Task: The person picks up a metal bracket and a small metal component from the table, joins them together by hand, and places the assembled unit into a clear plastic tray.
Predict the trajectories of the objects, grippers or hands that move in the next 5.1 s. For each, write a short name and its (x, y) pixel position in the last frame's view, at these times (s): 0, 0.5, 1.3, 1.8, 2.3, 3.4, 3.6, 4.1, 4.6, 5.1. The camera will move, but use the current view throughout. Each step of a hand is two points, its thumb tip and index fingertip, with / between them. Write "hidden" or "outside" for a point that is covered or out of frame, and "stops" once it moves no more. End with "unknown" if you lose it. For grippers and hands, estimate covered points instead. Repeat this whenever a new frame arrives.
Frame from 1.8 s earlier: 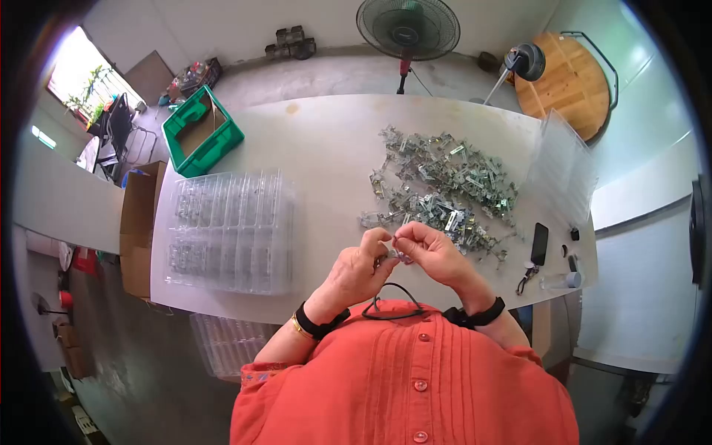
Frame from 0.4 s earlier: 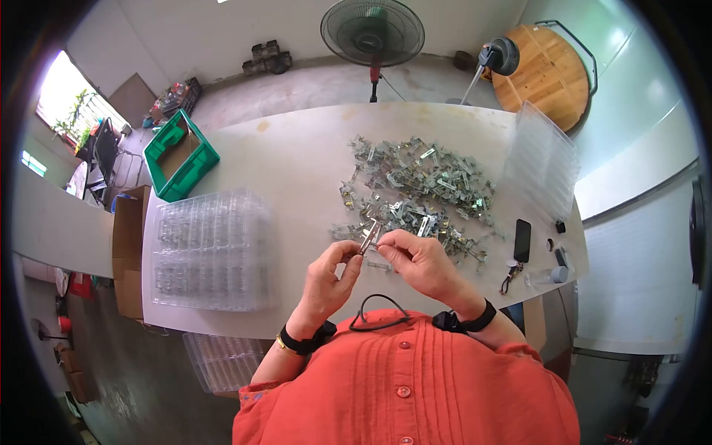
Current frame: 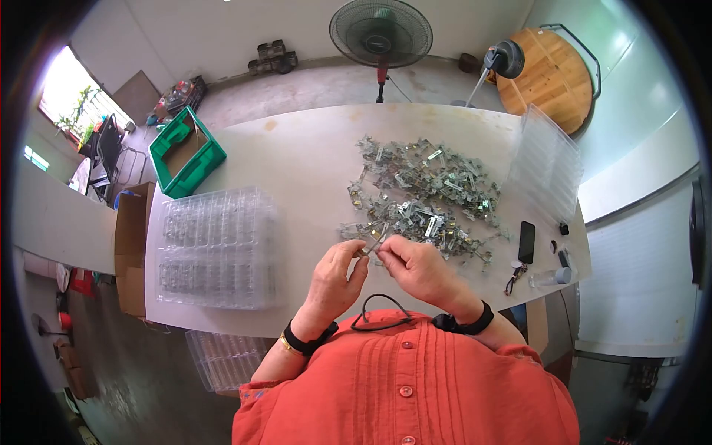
metal bracket: (375, 244) (347, 248) (318, 256) (302, 247) (182, 221) hidden hidden hidden hidden hidden
small metal pin: (376, 253) (363, 251) (333, 231) (314, 224) (324, 230) (324, 239) (334, 235) (384, 220) (438, 234) (444, 231)
left hand: (364, 258)/(361, 243) (340, 262)/(334, 251) (306, 268)/(312, 268) (300, 259)/(295, 253) (182, 222)/(182, 225) (194, 226)/(194, 226) (193, 228)/(193, 230) (305, 249)/(302, 245) (379, 266)/(384, 259) (373, 272)/(378, 270)
right hand: (384, 254)/(386, 251) (369, 254)/(371, 255) (339, 235)/(335, 235) (319, 229)/(315, 228) (327, 233)/(325, 234) (327, 242)/(325, 244) (337, 237)/(336, 241) (388, 223)/(385, 225) (443, 236)/(439, 238) (450, 233)/(446, 236)

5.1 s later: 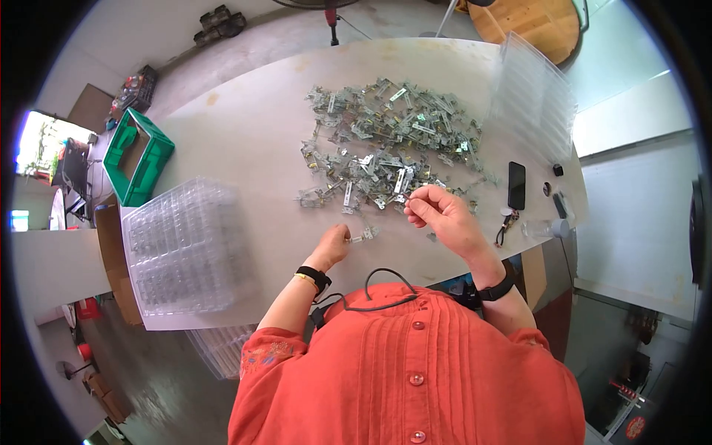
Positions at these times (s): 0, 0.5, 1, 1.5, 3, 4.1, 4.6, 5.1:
metal bracket: (362, 236) (367, 230) (364, 224) (369, 214) (275, 231) (318, 229) (320, 227) (276, 239)
small metal pin: (406, 199) (386, 202) (398, 201) (379, 199) (281, 246) (321, 225) (322, 214) (287, 246)
left hand: (342, 239)/(348, 237) (347, 229)/(350, 227) (351, 222)/(351, 222) (350, 216)/(350, 213) (248, 246)/(265, 253) (308, 241)/(304, 241) (316, 252)/(311, 253) (253, 249)/(268, 253)
right hand: (414, 201)/(410, 205) (391, 205)/(389, 209) (403, 203)/(402, 207) (381, 196)/(380, 200) (292, 249)/(291, 245) (330, 234)/(327, 226) (325, 225)/(327, 217) (296, 250)/(299, 249)

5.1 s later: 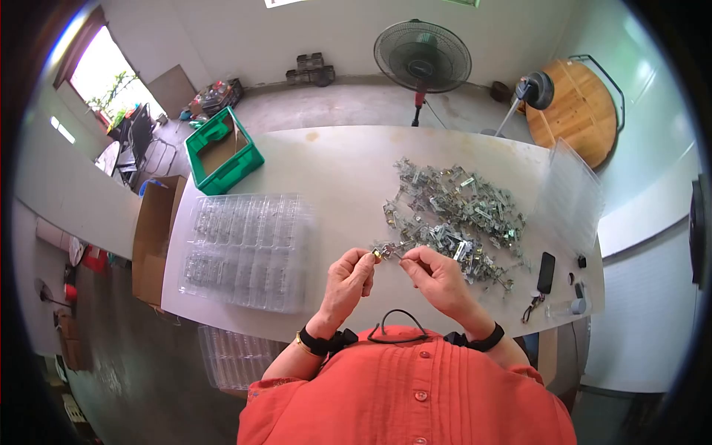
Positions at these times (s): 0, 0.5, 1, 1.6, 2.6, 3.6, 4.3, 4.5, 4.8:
metal bracket: (385, 255) (385, 260) (407, 266) (430, 265) (399, 253) (405, 248) (411, 251) (409, 254) (396, 260)
small metal pin: (398, 259) (399, 262) (417, 266) (435, 254) (418, 253) (414, 250) (426, 253) (420, 253) (412, 253)
left hand: (370, 255)/(378, 262) (371, 261)/(371, 266) (397, 271)/(395, 269) (421, 275)/(417, 276) (385, 262)/(393, 250) (394, 250)/(399, 257) (402, 254)/(400, 253) (404, 262)/(399, 260) (392, 267)/(385, 271)
right hand: (406, 263)/(406, 264) (406, 267)/(408, 266) (420, 265)/(410, 266) (441, 253)/(436, 255) (430, 248)/(422, 252) (419, 256)/(418, 257) (428, 260)/(429, 250) (421, 260)/(418, 250) (405, 263)/(402, 262)

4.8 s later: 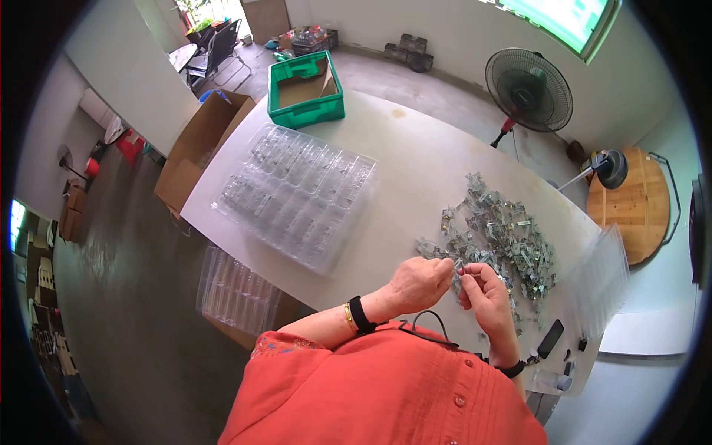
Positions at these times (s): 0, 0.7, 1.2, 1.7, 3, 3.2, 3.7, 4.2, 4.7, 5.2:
metal bracket: (457, 270) (434, 251) (450, 258) (472, 277) (474, 282) (467, 282) (480, 274) (483, 271) (483, 276) (474, 279)
small metal pin: (475, 270) (459, 263) (464, 264) (479, 276) (482, 271) (486, 272) (498, 268) (484, 277) (489, 283) (493, 269)
left hand: (451, 275)/(444, 275) (425, 246)/(428, 258) (443, 259)/(443, 267) (463, 277)/(464, 276) (468, 285)/(467, 279) (468, 284)/(469, 267) (470, 287)/(471, 290) (474, 284)/(473, 276) (471, 287)/(474, 271) (467, 285)/(464, 277)
right hand: (465, 277)/(461, 274) (466, 266)/(464, 268) (468, 273)/(465, 276) (485, 282)/(483, 285) (486, 275)/(479, 278) (492, 273)/(484, 276) (501, 272)/(495, 274) (489, 284)/(488, 282) (491, 285)/(491, 285) (500, 271)/(496, 268)

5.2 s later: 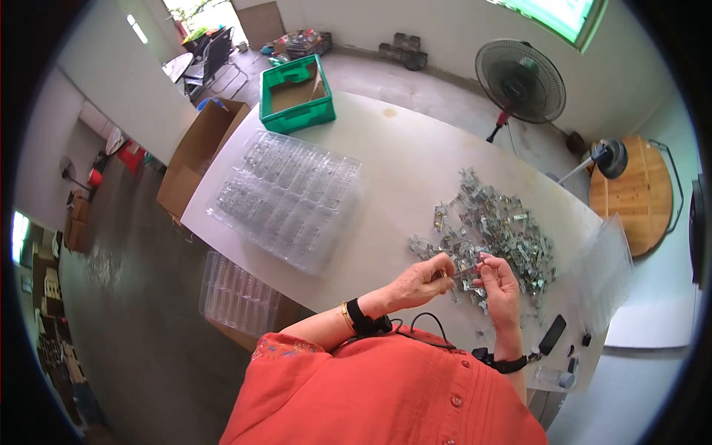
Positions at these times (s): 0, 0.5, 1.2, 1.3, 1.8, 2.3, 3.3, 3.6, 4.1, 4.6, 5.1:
metal bracket: (459, 274) (417, 269) (299, 177) (274, 187) (259, 203) (271, 206) hidden hidden hidden hidden hidden
metal bracket: hidden hidden hidden hidden hidden hidden hidden hidden (441, 213) (445, 219) (472, 257)
small metal pin: (479, 264) (439, 254) (445, 257) (440, 258) (423, 265) (423, 269) (495, 284) (486, 291) (490, 280) (487, 274) (501, 264)
left hand: (451, 280)/(448, 273) (414, 275)/(409, 267) (291, 193)/(290, 190) (270, 195)/(268, 194) (268, 214)/(263, 212) (268, 219)/(268, 217) (407, 265)/(402, 264) (407, 251)/(403, 251) (439, 227)/(434, 222) (444, 224)/(441, 223) (455, 255)/(452, 255)
right hand: (486, 265)/(482, 262) (446, 257)/(439, 257) (447, 263)/(442, 259) (443, 264)/(438, 261) (428, 270)/(423, 269) (426, 273)/(423, 272) (497, 289)/(492, 288) (491, 296)/(485, 296) (496, 285)/(490, 286) (493, 278)/(488, 279) (504, 269)/(498, 264)

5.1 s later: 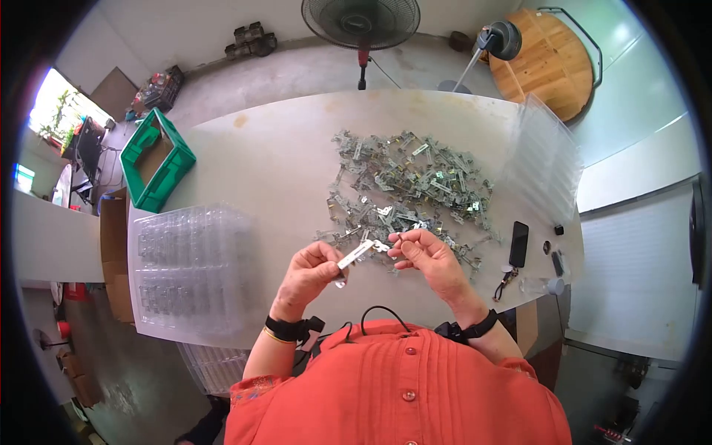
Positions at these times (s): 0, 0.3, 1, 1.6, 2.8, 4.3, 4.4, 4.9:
metal bracket: (357, 254) (366, 291) (354, 292) (351, 301) (330, 301) (325, 308) (328, 308) (334, 308)
small metal pin: (398, 240) (386, 265) (373, 279) (362, 301) (352, 296) (347, 302) (350, 302) (353, 301)
left hand: (335, 265)/(333, 264) (341, 304)/(339, 298) (347, 301)/(349, 294) (343, 305)/(351, 302) (320, 297)/(337, 298) (314, 305)/(328, 307) (318, 304)/(332, 307) (324, 307)/(336, 307)
right hand: (405, 244)/(395, 242) (393, 266)/(382, 268) (383, 284)/(378, 280) (371, 308)/(367, 305) (362, 302)/(362, 300) (357, 309)/(358, 309) (361, 308)/(360, 307) (364, 307)/(364, 305)

